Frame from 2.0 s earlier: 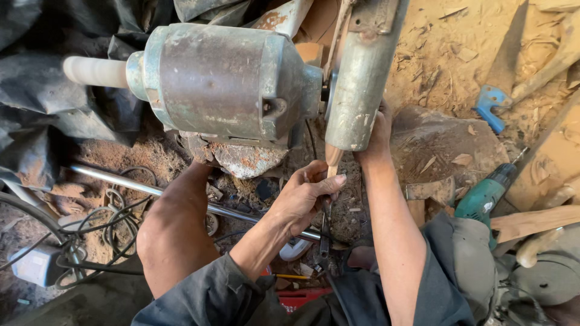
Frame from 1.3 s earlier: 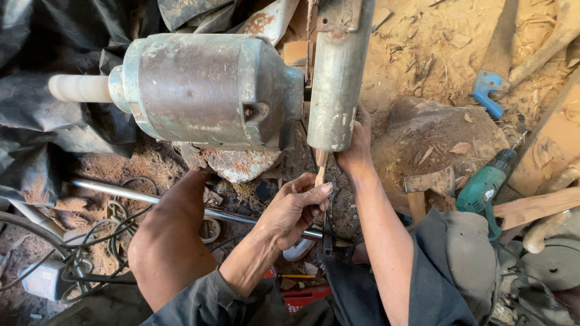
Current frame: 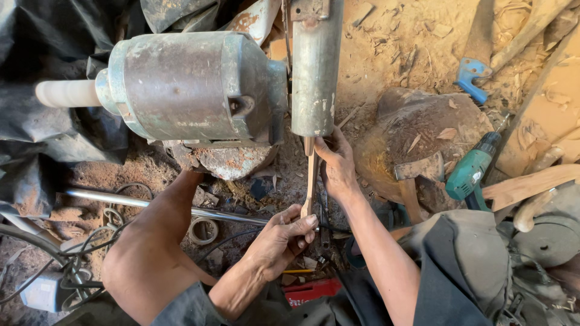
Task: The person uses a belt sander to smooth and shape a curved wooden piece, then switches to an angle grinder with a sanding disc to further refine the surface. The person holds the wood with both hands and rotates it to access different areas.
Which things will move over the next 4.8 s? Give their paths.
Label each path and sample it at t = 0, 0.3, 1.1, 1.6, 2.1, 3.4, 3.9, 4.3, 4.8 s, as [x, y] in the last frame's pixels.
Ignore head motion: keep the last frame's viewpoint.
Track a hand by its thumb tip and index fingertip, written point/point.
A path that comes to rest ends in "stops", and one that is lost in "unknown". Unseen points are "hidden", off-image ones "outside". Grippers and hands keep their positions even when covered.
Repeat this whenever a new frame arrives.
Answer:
left hand: [313, 217]/[312, 214] [326, 238]/[320, 229] [328, 190]/[325, 179] [326, 206]/[323, 198] [323, 217]/[321, 209] [327, 205]/[325, 196] [322, 220]/[322, 209] [325, 208]/[311, 184] [331, 190]/[329, 182]
right hand: [316, 140]/[316, 126] [332, 144]/[332, 124] [325, 120]/[321, 110] [317, 138]/[320, 112] [316, 145]/[317, 125] [321, 137]/[322, 118] [316, 148]/[317, 130] [335, 141]/[332, 117] [327, 128]/[324, 110]

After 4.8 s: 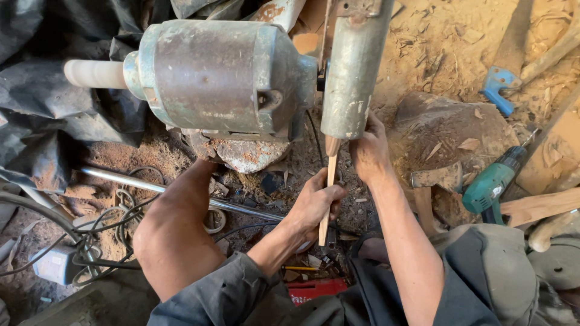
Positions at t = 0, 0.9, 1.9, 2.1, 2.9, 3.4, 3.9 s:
curved carved wooden piece: [332, 166] [345, 166] [364, 153] [365, 151] [388, 133] [385, 136] [388, 131]
left hand: [344, 191]/[342, 182] [343, 220]/[324, 205] [353, 209]/[360, 215] [350, 208]/[356, 215] [348, 208]/[344, 199] stops
right hand: [345, 127]/[344, 109] [369, 158]/[360, 133] [368, 139]/[383, 107] [369, 137]/[383, 107] [406, 136]/[384, 121] [405, 133]/[385, 121] [411, 132]/[391, 119]

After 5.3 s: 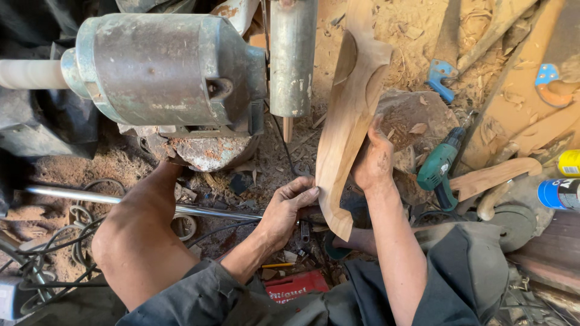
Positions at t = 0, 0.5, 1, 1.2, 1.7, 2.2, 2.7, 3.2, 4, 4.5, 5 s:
curved carved wooden piece: [347, 118] [349, 117] [369, 124] [383, 158] [329, 210] [324, 154] [306, 145] [302, 147] [303, 153] [305, 147] [299, 149]
left hand: [315, 189]/[322, 187] [319, 191]/[323, 178] [295, 183]/[281, 160] [310, 187]/[318, 187] [319, 180]/[320, 177] [337, 209]/[311, 177] [318, 172]/[305, 147] [312, 178]/[302, 149] [308, 213]/[285, 180] [313, 180]/[302, 150] [308, 195]/[291, 164]
right hand: [378, 119]/[356, 108] [374, 122]/[352, 112] [357, 149]/[360, 133] [343, 173]/[364, 148] [349, 198]/[339, 193] [342, 138]/[336, 134] [323, 109]/[316, 90] [317, 114]/[313, 103] [316, 151]/[310, 120] [322, 113]/[317, 99] [306, 130]/[304, 107]

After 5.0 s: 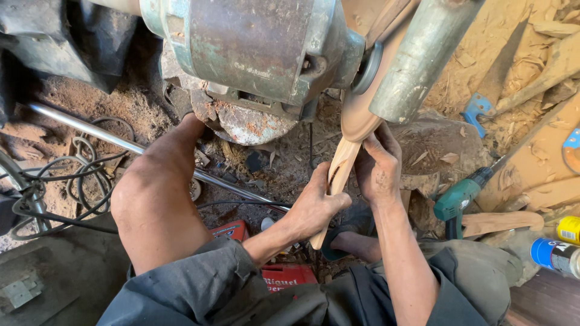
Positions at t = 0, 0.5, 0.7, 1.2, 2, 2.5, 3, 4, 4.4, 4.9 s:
curved carved wooden piece: [349, 150] [361, 159] [368, 157] [356, 149] [345, 158] [373, 162] [366, 151] [353, 147] [352, 153] [353, 147]
left hand: [347, 199]/[330, 161] [346, 227]/[312, 174] [342, 222]/[319, 167] [357, 192]/[340, 160] [341, 224]/[328, 186] [353, 229]/[334, 181] [375, 210]/[344, 175] [366, 191]/[351, 166] [362, 209]/[350, 185] [369, 185]/[355, 168]
right hand: [368, 134]/[367, 110] [379, 168]/[373, 140] [392, 166]/[381, 140] [395, 119]/[384, 105] [362, 151]/[358, 127] [404, 166]/[392, 144] [392, 137]/[386, 116] [372, 119]/[361, 116] [368, 133]/[360, 118] [375, 117]/[364, 115]

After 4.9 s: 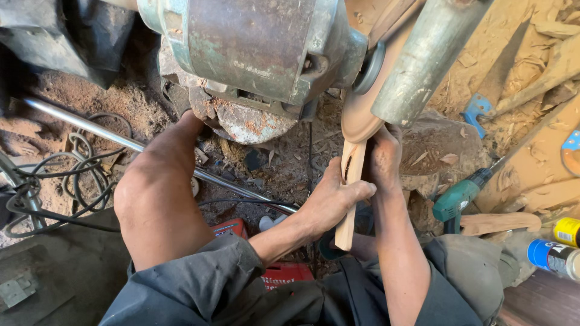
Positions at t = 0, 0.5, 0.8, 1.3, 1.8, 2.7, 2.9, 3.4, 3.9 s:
curved carved wooden piece: [354, 149] [350, 153] [369, 161] [367, 154] [363, 150] [353, 148] [349, 149] [359, 151] [354, 146]
left hand: [371, 188]/[356, 170] [365, 199]/[349, 176] [375, 229]/[340, 184] [380, 217]/[335, 176] [376, 174]/[361, 154] [361, 191]/[349, 167] [353, 200]/[344, 178] [369, 204]/[336, 168] [362, 185]/[347, 162]
right hand: [377, 120]/[366, 117] [368, 127]/[355, 120] [400, 151]/[380, 141] [396, 132]/[382, 123] [387, 121]/[380, 113] [375, 124]/[365, 116] [367, 132]/[358, 122] [386, 138]/[382, 112] [382, 116]/[376, 106]

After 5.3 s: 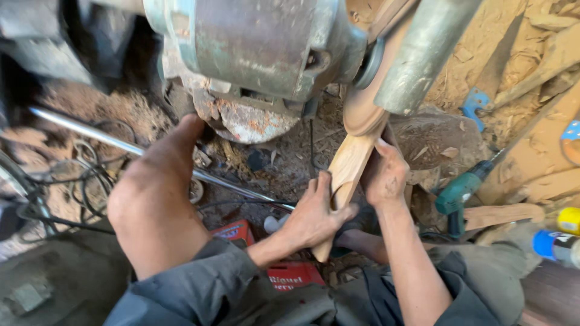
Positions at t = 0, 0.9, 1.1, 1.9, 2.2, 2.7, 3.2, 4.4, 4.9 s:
curved carved wooden piece: [357, 149] [347, 142] [345, 146] [345, 147] [344, 147] [343, 153] [349, 155] [341, 158] [337, 178]
left hand: [354, 211]/[322, 171] [360, 175]/[348, 158] [354, 189]/[339, 170] [363, 175]/[347, 156] [361, 174]/[346, 156] [353, 197]/[337, 177] [355, 194]/[333, 180] [345, 217]/[337, 195] [342, 239]/[329, 205]
right hand: [379, 142]/[373, 115] [361, 109]/[357, 99] [360, 117]/[355, 107] [363, 115]/[359, 110] [366, 116]/[362, 111] [357, 126]/[352, 119] [371, 130]/[366, 111] [354, 133]/[349, 119] [350, 154]/[349, 130]

